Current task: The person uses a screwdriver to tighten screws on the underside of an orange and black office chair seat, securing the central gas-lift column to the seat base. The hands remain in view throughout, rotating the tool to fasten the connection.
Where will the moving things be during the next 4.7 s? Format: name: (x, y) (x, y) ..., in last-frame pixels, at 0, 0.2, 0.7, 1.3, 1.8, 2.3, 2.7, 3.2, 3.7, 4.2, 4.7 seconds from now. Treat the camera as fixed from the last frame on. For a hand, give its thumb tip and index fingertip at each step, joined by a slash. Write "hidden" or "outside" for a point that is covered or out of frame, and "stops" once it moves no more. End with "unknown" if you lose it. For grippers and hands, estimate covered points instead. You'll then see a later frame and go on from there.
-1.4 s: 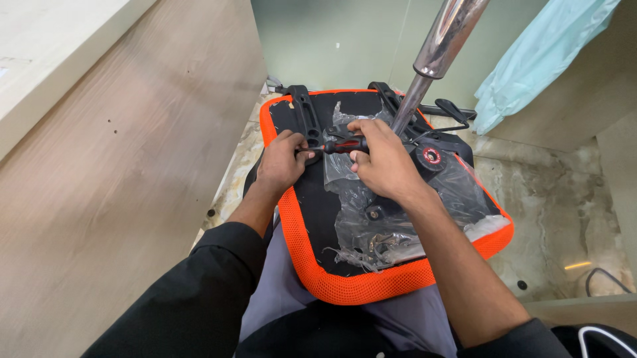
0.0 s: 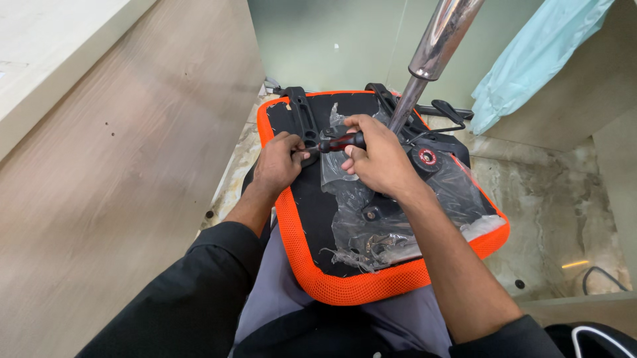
right hand: (351, 148)/(345, 125) (352, 151)/(345, 127) (340, 146)/(345, 116) (341, 142)/(353, 128) (342, 146)/(351, 131) (351, 156)/(340, 130) (348, 139)/(361, 134) (345, 142)/(351, 124) (346, 144)/(347, 123) (348, 144)/(361, 135) (342, 138)/(356, 134)

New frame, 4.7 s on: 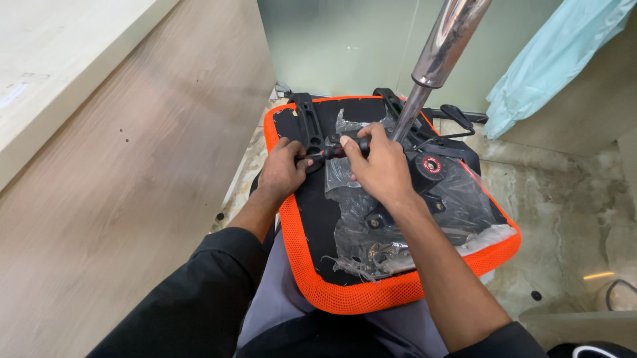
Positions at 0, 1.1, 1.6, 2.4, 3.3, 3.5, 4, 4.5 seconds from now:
right hand: (347, 144)/(361, 139) (344, 150)/(342, 131) (343, 157)/(340, 121) (352, 151)/(352, 126) (356, 151)/(353, 130) (356, 153)/(354, 133) (345, 146)/(359, 129) (332, 155)/(335, 129)

